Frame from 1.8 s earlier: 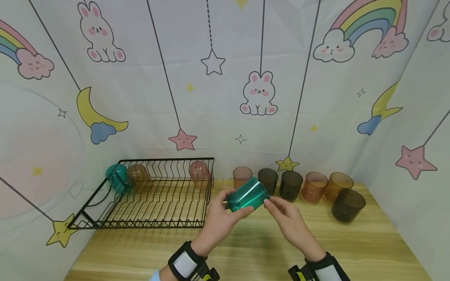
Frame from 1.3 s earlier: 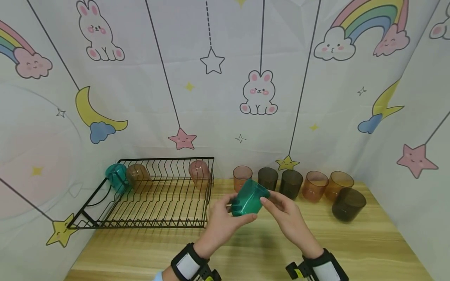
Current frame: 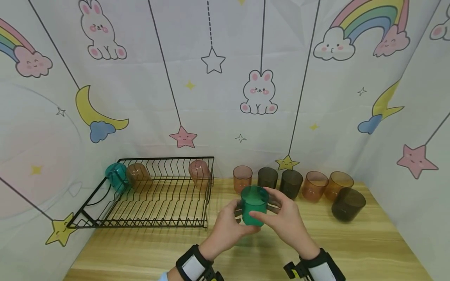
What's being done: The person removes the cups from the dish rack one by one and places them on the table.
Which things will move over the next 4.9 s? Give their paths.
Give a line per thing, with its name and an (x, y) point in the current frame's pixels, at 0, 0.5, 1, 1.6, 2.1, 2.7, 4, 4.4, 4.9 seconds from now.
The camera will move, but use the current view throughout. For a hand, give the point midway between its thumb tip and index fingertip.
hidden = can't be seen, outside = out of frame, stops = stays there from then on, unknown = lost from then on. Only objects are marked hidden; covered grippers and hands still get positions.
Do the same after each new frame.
green translucent cup: (254, 206) (280, 202) (318, 202) (321, 204) stops
left hand: (250, 210) (244, 208) (242, 208) (242, 210) (235, 204) (167, 157) (146, 170) (143, 172) (140, 175)
right hand: (254, 197) (279, 194) (315, 195) (318, 197) (321, 196) (304, 192) (266, 215) stops

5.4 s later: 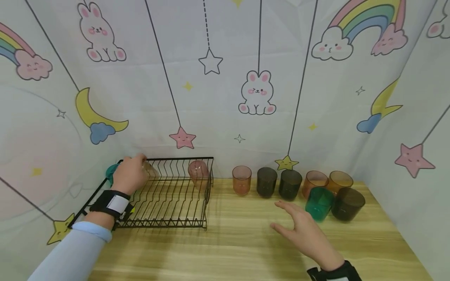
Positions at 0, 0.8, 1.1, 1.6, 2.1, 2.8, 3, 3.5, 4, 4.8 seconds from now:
amber translucent cup: (146, 170) (193, 163) (213, 171) (236, 188) (248, 194) (247, 199) (247, 200) (249, 204) (251, 207) (253, 211)
left hand: (144, 165) (187, 164) (203, 175) (228, 192) (239, 198) (243, 202) (244, 204) (246, 208) (251, 213) (253, 218)
right hand: (266, 211) (272, 199) (269, 196) (265, 196) (262, 198) (260, 199) (260, 198) (258, 198) (253, 200) (251, 203)

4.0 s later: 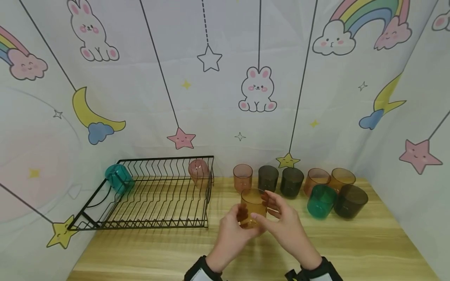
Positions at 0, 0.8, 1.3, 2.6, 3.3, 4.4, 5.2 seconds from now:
amber translucent cup: (252, 208) (255, 211) (264, 209) (295, 200) stops
right hand: (254, 200) (253, 203) (262, 201) (291, 195) (295, 192) (271, 211) (265, 217)

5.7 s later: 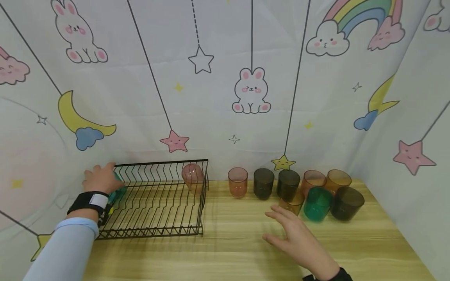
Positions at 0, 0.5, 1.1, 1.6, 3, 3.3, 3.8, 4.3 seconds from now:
teal translucent cup: (117, 187) (116, 187) (117, 190) (112, 193) (207, 188) (230, 201) (241, 205) (242, 209)
left hand: (117, 174) (117, 178) (115, 181) (113, 184) (203, 184) (226, 196) (235, 203) (237, 207)
right hand: (259, 222) (259, 222) (259, 222) (260, 222) (266, 206) (266, 205) (258, 202) (256, 201)

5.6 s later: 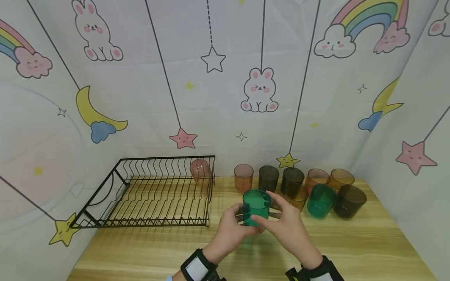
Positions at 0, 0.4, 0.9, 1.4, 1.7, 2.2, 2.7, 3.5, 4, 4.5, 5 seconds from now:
teal translucent cup: (256, 208) (255, 204) (265, 194) (268, 195) (268, 196) (269, 198) stops
left hand: (253, 212) (250, 209) (243, 209) (243, 210) (243, 211) (233, 199) (206, 165) (202, 167) (201, 170) (198, 175) (187, 170)
right hand: (255, 201) (255, 197) (263, 190) (265, 191) (265, 191) (267, 192) (265, 192) (250, 222) (250, 225) (250, 225) (253, 218)

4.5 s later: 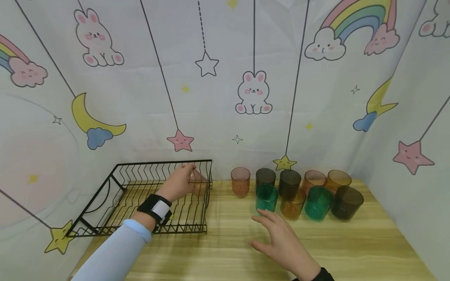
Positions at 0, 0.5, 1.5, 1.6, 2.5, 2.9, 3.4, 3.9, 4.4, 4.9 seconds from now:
pink translucent cup: (198, 177) (188, 174) (222, 184) (229, 189) (242, 202) (243, 206) (245, 211) (238, 211) (236, 199) (236, 198)
left hand: (194, 177) (183, 173) (214, 187) (220, 191) (236, 204) (240, 209) (243, 215) (238, 218) (230, 217) (226, 214)
right hand: (245, 227) (248, 220) (257, 202) (257, 202) (254, 203) (253, 202) (248, 204) (238, 206) (235, 197) (234, 195)

